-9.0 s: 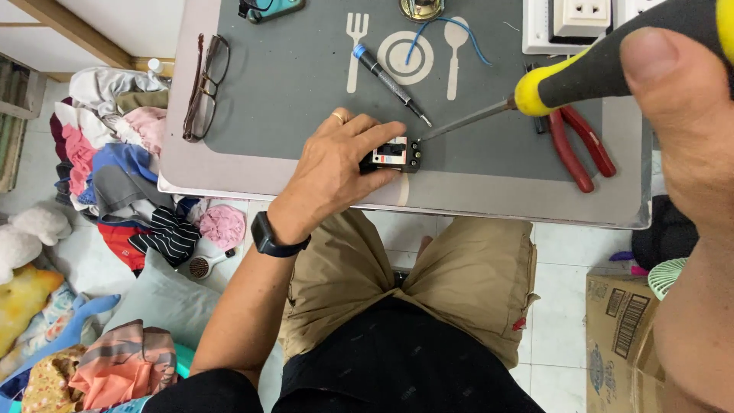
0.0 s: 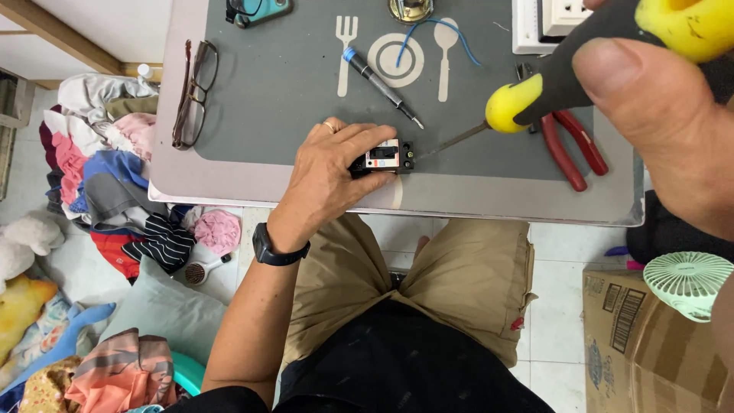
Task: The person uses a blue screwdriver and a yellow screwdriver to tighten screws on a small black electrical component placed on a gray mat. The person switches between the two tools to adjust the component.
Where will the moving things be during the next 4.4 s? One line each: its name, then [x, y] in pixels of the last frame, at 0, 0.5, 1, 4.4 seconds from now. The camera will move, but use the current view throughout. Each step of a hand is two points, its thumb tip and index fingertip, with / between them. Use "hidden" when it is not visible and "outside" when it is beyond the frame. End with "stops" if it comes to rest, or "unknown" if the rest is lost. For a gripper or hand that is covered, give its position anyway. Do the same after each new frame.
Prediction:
yellow and black screwdriver: hidden [519, 103] [535, 74] [488, 93]

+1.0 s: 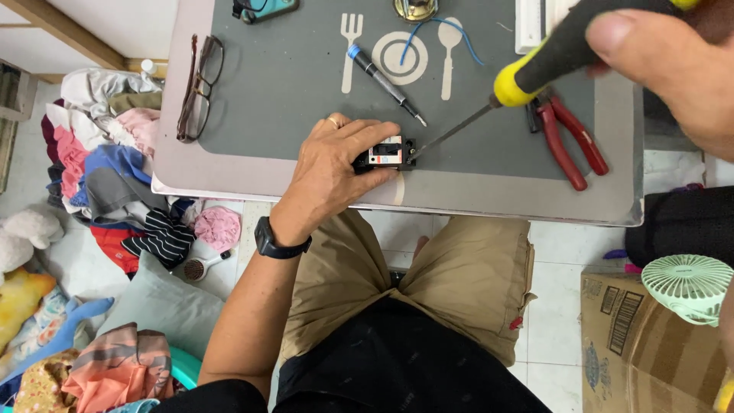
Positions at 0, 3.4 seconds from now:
yellow and black screwdriver: [533, 73] [488, 93]
right hand: [599, 21]/[590, 11] [383, 9]/outside

